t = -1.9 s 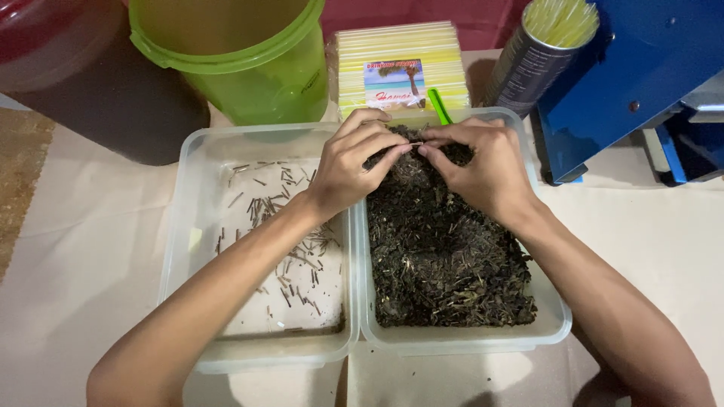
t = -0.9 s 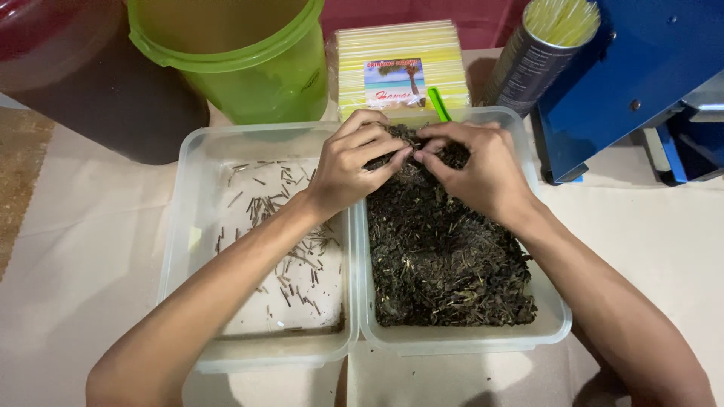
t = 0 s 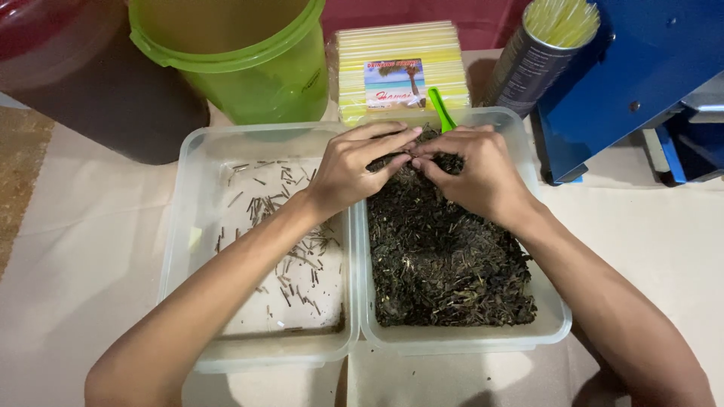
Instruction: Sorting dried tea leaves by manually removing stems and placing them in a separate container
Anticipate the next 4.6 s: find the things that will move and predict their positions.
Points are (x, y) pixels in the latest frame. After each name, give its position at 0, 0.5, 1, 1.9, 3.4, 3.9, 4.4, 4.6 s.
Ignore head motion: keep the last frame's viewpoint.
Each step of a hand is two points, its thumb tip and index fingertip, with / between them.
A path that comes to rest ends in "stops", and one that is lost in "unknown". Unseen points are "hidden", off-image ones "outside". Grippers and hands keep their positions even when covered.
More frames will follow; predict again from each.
left hand: (409, 155)/(418, 134) (404, 155)/(417, 137) (403, 153)/(414, 141) (402, 154)/(410, 144) (406, 157)/(418, 144) (403, 148)/(419, 135) (403, 142)/(408, 140) (403, 145)/(406, 144)
right hand: (419, 161)/(413, 155) (423, 163)/(415, 146) (427, 164)/(421, 152) (427, 164)/(417, 145) (424, 164)/(417, 164) (429, 152)/(422, 145) (428, 153)/(422, 133) (426, 162)/(418, 145)

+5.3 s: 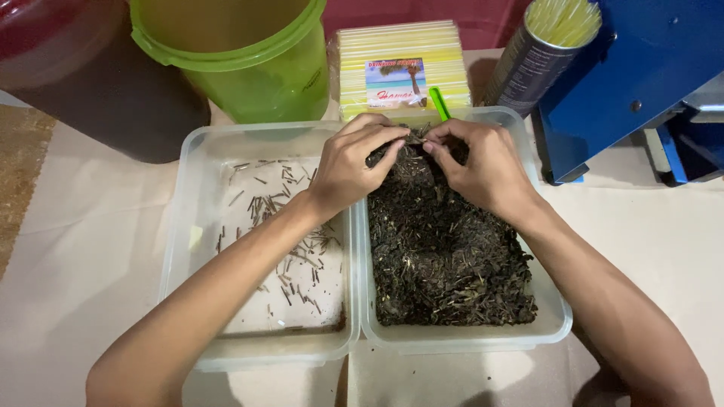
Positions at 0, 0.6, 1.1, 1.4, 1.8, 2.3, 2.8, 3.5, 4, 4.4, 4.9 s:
left hand: (402, 141)/(409, 135) (402, 145)/(408, 143) (403, 148)/(408, 146) (400, 146)/(405, 144) (400, 153)/(410, 150) (404, 157)/(413, 150) (408, 154)/(420, 146) (407, 150)/(412, 133) (408, 151)/(412, 137) (409, 154)/(413, 140) (414, 157)/(423, 156)
right hand: (432, 150)/(426, 141) (427, 152)/(425, 145) (422, 158)/(420, 155) (422, 155)/(415, 148) (422, 157)/(420, 153) (425, 167)/(423, 162) (430, 144)/(428, 139) (471, 187)/(479, 187) (483, 184)/(467, 184) (475, 168)/(458, 158) (434, 162)/(421, 158)

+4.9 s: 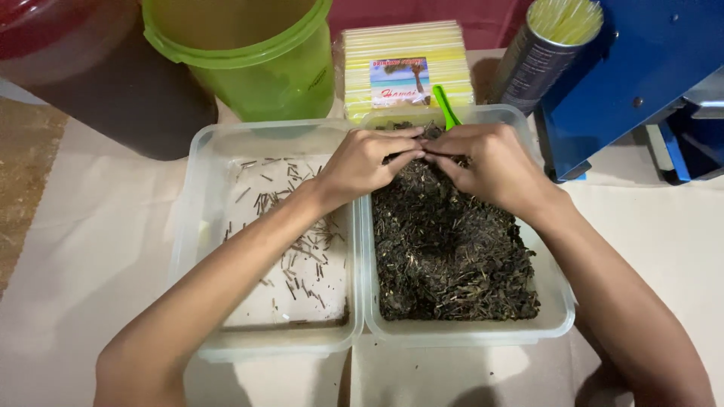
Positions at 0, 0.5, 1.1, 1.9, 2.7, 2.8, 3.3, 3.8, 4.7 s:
green plastic spoon: (448, 111) (448, 111) (448, 111) (448, 111) (465, 103) (478, 96) (476, 119) stops
small bunch of tea stems: (424, 150) (374, 148) (322, 172) hidden hidden hidden hidden hidden hidden
left hand: (417, 153)/(426, 152) (361, 169)/(364, 164) (316, 176)/(322, 161) (398, 144)/(409, 146) (416, 142)/(426, 136) (416, 141)/(426, 135) (417, 143)/(427, 137) (414, 148)/(425, 143) (395, 131)/(402, 128)
right hand: (436, 158)/(423, 154) (392, 160)/(388, 153) (334, 177)/(335, 176) (451, 122)/(472, 112) (457, 113)/(465, 112) (472, 101)/(489, 105) (471, 105)/(474, 107) (473, 110)/(465, 104) (464, 115)/(455, 108)

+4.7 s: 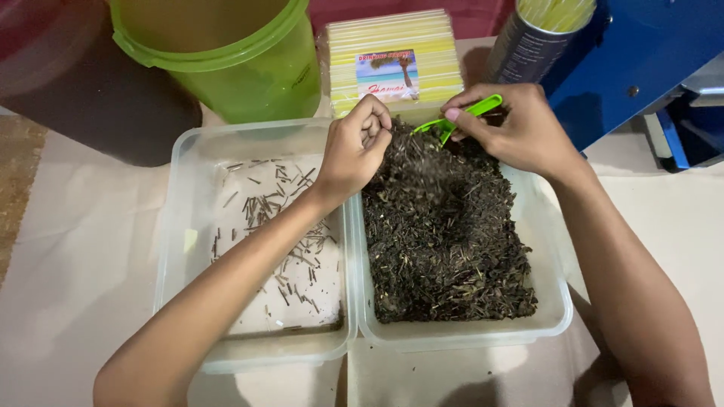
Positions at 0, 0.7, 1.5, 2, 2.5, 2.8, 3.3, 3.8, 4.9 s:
green plastic spoon: (458, 116) (489, 122) (447, 126) (451, 142) (453, 125) (441, 112) (451, 134) (461, 133) (461, 133)
left hand: (381, 131)/(388, 128) (395, 133)/(396, 142) (391, 134)/(402, 137) (386, 138)/(399, 130) (392, 137)/(400, 134) (392, 136)/(399, 136) (393, 137)/(402, 137) (394, 137)/(402, 141) (403, 131)/(404, 131)
right hand: (451, 113)/(442, 106) (490, 107)/(485, 65) (460, 114)/(455, 106) (463, 128)/(464, 118) (458, 116)/(463, 77) (453, 128)/(455, 47) (460, 131)/(453, 104) (481, 188)/(458, 195) (433, 205)/(431, 200)

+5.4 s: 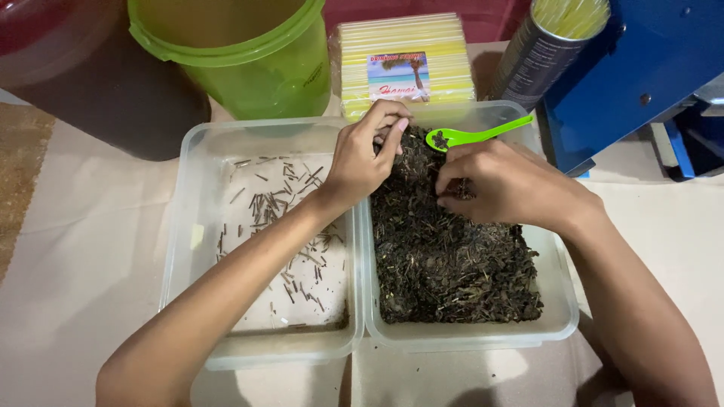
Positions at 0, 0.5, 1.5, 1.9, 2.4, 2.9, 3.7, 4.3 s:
tea stem with leaf: hidden hidden (429, 204) (432, 159) (424, 144) (423, 136) stops
left hand: (403, 124)/(410, 117) (416, 139)/(421, 133) (409, 135)/(418, 129) (413, 140)/(422, 134) (417, 152)/(422, 103) (418, 146)/(422, 130) (421, 143)/(424, 139) (416, 139)/(419, 135)
right hand: (449, 203)/(442, 195) (457, 204)/(451, 202) (434, 212)/(426, 196) (442, 167)/(444, 166) (436, 151)/(432, 142) (439, 147)/(434, 134) (435, 150)/(427, 139) (438, 147)/(433, 137)

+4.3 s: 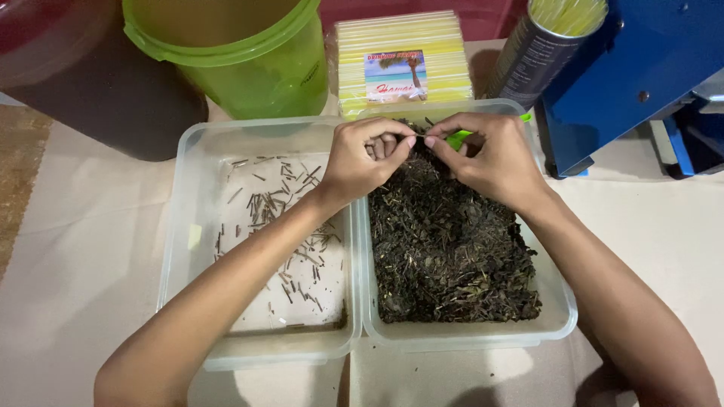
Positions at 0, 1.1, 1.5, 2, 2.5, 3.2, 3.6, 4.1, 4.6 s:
left hand: (414, 139)/(417, 135) (414, 138)/(415, 135) (415, 139)/(415, 136) (413, 144)/(421, 129) (416, 138)/(421, 136) (409, 136)/(414, 127) (409, 135)/(421, 128) (406, 139)/(413, 123) (408, 137)/(422, 120)
right hand: (436, 147)/(431, 137) (437, 142)/(434, 145) (438, 132)/(438, 142) (435, 139)/(431, 130) (428, 147)/(423, 141) (433, 151)/(423, 133) (435, 144)/(423, 133) (431, 140)/(426, 136) (431, 147)/(425, 131)

